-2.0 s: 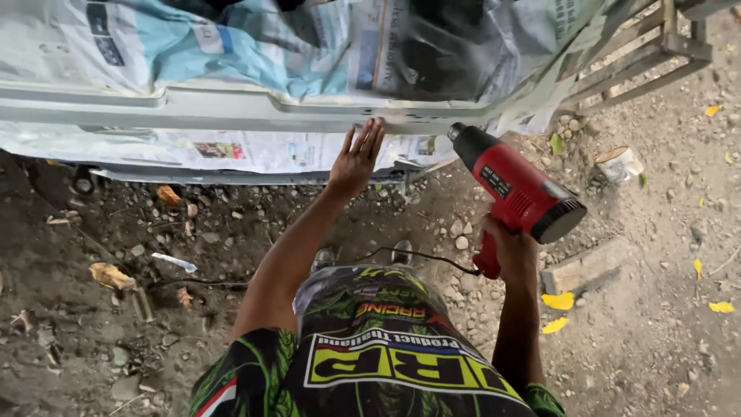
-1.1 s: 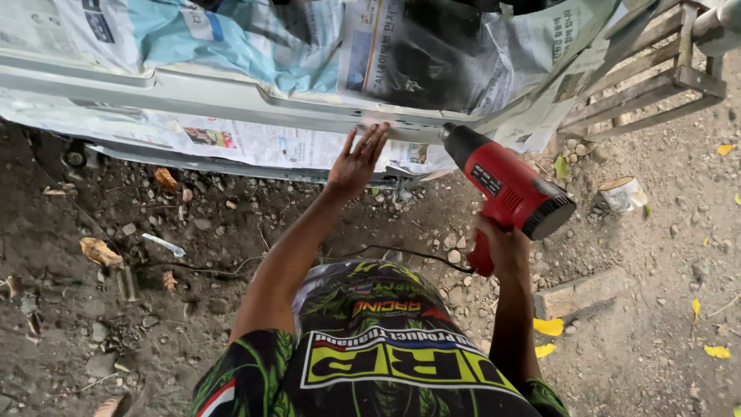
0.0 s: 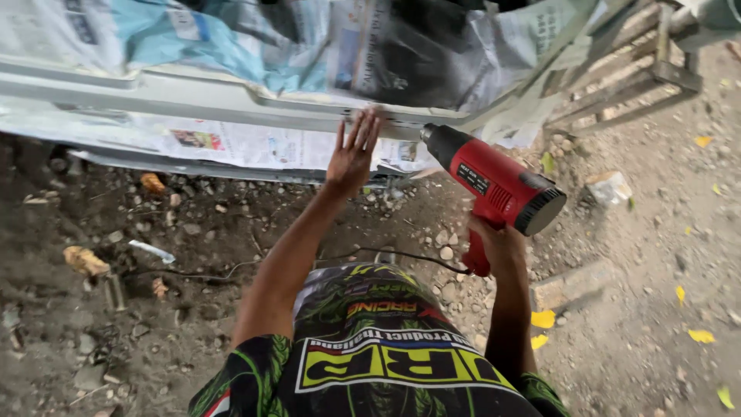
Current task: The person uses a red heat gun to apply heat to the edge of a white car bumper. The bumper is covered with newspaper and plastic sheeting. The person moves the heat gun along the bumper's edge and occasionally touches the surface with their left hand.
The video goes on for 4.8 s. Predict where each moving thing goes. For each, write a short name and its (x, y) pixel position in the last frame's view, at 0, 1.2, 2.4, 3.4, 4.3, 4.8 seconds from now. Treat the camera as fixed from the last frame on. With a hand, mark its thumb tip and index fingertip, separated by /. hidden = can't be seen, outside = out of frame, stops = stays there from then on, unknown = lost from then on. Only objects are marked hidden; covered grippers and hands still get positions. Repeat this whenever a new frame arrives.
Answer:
red and black heat gun: (493, 182) (499, 182) (369, 155) (448, 207) (476, 199) (478, 198)
left hand: (358, 154)/(373, 117) (342, 166)/(332, 125) (270, 144)/(255, 130) (318, 143)/(308, 129) (358, 151)/(332, 119) (360, 149)/(329, 117)
right hand: (473, 220)/(481, 208) (480, 223)/(486, 214) (367, 202)/(365, 187) (429, 244)/(431, 235) (457, 232)/(461, 236) (461, 235)/(464, 234)

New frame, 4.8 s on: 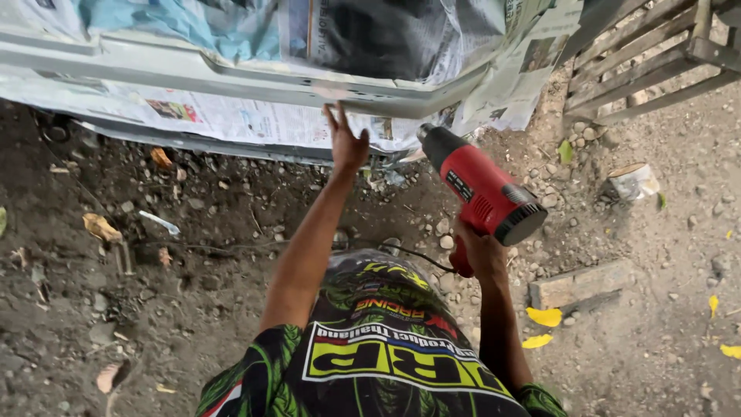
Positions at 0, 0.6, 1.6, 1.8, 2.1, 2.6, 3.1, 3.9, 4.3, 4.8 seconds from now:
red and black heat gun: (480, 185) (492, 184) (531, 177) (527, 183) (531, 185) (514, 187) (529, 180) (514, 191) (517, 189) (498, 193)
left hand: (364, 130)/(333, 96) (367, 133)/(360, 93) (385, 158)/(391, 115) (386, 165)/(394, 127) (389, 169)/(396, 135) (387, 166)/(395, 127) (382, 168)/(400, 129) (383, 137)/(375, 126) (367, 132)/(359, 123) (372, 134)/(362, 123)
right hand: (459, 223)/(463, 223) (467, 220)/(470, 220) (495, 214)/(500, 202) (492, 219)/(499, 208) (495, 220)/(502, 208) (487, 227)/(490, 215) (491, 214)/(495, 201) (486, 223)/(490, 214) (486, 224)/(490, 214) (475, 228)/(476, 227)

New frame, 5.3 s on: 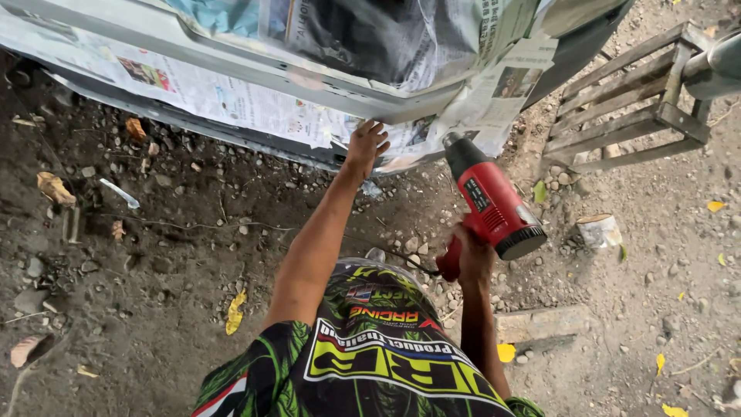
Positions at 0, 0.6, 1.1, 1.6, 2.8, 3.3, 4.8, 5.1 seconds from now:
red and black heat gun: (492, 199) (457, 196) (419, 180) (443, 184) (470, 191) (467, 193) (453, 195) (465, 196)
left hand: (382, 133)/(375, 120) (325, 100)/(324, 86) (295, 94)/(288, 80) (315, 91)/(303, 69) (342, 112)/(337, 105) (339, 107)/(342, 94) (328, 104)/(338, 109) (317, 98)/(330, 102)
right hand: (458, 228)/(463, 221) (433, 232)/(433, 239) (406, 217)/(407, 229) (426, 225)/(427, 235) (442, 226)/(443, 227) (441, 228)/(442, 223) (433, 229)/(434, 238) (440, 233)/(440, 244)

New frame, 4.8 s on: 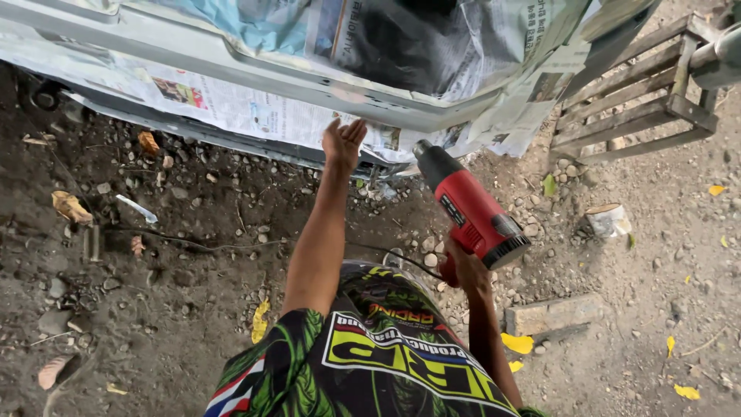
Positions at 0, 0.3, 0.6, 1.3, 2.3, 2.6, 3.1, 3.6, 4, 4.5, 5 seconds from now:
red and black heat gun: (469, 207) (480, 208) (478, 206) (445, 201) (464, 210) (474, 210) (481, 201) (475, 193) (483, 186) (462, 185) (457, 184)
left hand: (338, 120)/(347, 123) (328, 115)/(339, 118) (330, 117)/(337, 117) (344, 136)/(342, 126) (332, 141)/(331, 146) (352, 132)/(355, 125) (370, 141)/(352, 101) (360, 139)/(352, 147) (360, 148)/(356, 161) (374, 165)/(367, 169) (367, 162)/(361, 175)
right hand: (450, 242)/(451, 250) (457, 245)/(457, 256) (456, 246)/(457, 252) (427, 237)/(426, 239) (441, 247)/(444, 248) (451, 246)/(452, 249) (458, 242)/(456, 239) (455, 231)/(453, 233) (456, 225)/(456, 224) (435, 224)/(439, 215) (434, 225)/(437, 211)

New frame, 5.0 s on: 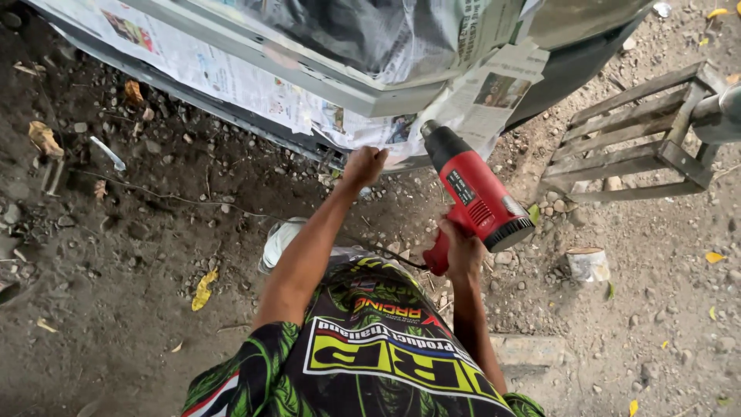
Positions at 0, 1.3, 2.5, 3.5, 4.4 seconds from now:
red and black heat gun: (475, 188) (423, 197) (396, 192) (408, 182) (406, 177)
left hand: (388, 150)/(378, 163) (409, 234)/(418, 229) (387, 223)/(386, 206) (390, 220)/(381, 189) (391, 213)/(379, 182)
right hand: (443, 223)/(449, 211) (415, 264)/(424, 240) (451, 162)/(458, 142) (442, 156)/(429, 157) (425, 170)/(415, 181)

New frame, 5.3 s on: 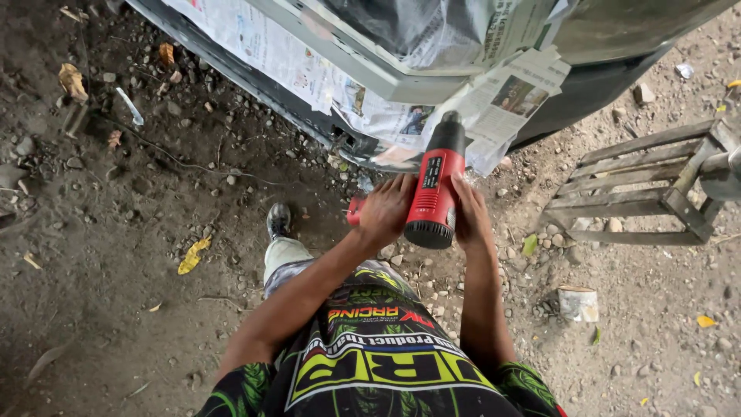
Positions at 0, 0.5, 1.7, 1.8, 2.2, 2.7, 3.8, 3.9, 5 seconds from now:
red and black heat gun: (438, 185) (430, 184) (445, 186) (441, 187) (425, 184) (406, 180) (397, 168) (389, 167) (237, 120)
left hand: (412, 206)/(414, 183) (407, 209)/(406, 188) (416, 214)/(420, 185) (418, 211)/(418, 185) (400, 217)/(399, 179) (389, 205)/(384, 179) (377, 194)/(373, 168) (364, 198)/(361, 162) (232, 150)/(226, 131)
right hand: (460, 177)/(445, 180) (451, 178)/(449, 188) (468, 179)/(454, 185) (463, 183)/(454, 187) (445, 179)/(436, 183) (425, 172)/(412, 178) (417, 175)/(410, 171) (409, 169)/(402, 166) (239, 118)/(244, 120)

